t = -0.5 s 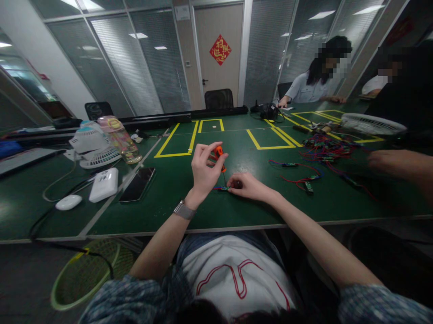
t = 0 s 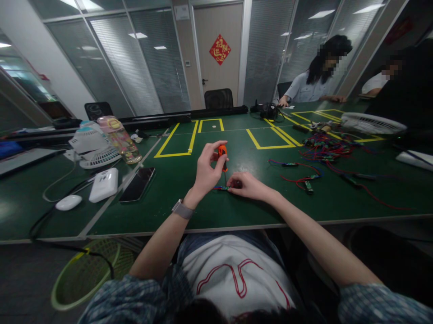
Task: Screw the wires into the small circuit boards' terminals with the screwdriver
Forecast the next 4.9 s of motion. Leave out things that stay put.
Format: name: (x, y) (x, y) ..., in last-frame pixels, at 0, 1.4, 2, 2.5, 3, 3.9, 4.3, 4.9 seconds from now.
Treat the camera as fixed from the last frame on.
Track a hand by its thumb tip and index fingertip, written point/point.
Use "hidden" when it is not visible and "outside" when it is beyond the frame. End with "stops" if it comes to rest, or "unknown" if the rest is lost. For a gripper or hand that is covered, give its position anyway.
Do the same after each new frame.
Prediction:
left hand: (226, 155)/(227, 144) (219, 150)/(225, 143) (223, 151)/(227, 145) (217, 151)/(224, 141) (218, 151)/(224, 142) (224, 153)/(225, 145) (214, 149)/(221, 142) (217, 150)/(222, 141)

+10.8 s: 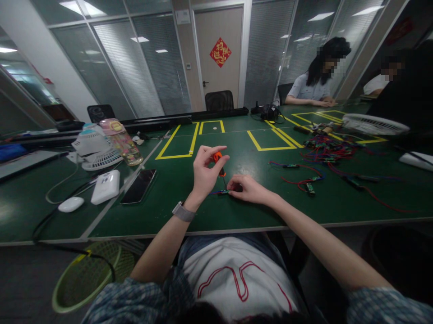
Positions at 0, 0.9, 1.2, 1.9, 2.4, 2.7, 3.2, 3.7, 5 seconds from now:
left hand: (227, 156)/(227, 148) (226, 158)/(230, 148) (223, 156)/(228, 146) (218, 153)/(224, 142) (226, 156)/(226, 150) (227, 156)/(226, 150) (227, 157)/(229, 152) (222, 152)/(228, 144) (229, 157)/(230, 152)

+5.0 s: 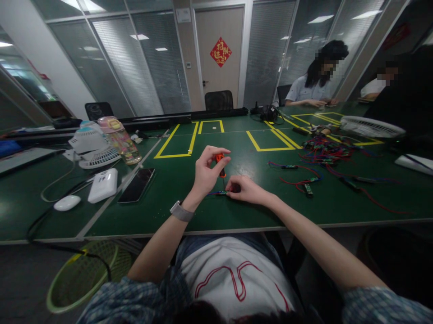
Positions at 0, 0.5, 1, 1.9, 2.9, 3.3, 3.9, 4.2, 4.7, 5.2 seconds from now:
left hand: (228, 157)/(230, 152) (228, 157)/(231, 147) (222, 155)/(229, 146) (217, 151)/(223, 145) (224, 154)/(224, 150) (217, 153)/(223, 143) (213, 152)/(222, 143) (223, 155)/(222, 145) (222, 154)/(223, 149) (226, 156)/(213, 153)

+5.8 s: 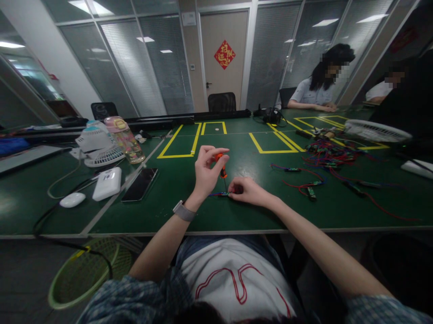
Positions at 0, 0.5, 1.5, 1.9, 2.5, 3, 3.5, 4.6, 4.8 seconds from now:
left hand: (226, 155)/(228, 152) (219, 152)/(227, 150) (224, 154)/(229, 147) (226, 156)/(230, 152) (227, 156)/(228, 155) (223, 155)/(227, 152) stops

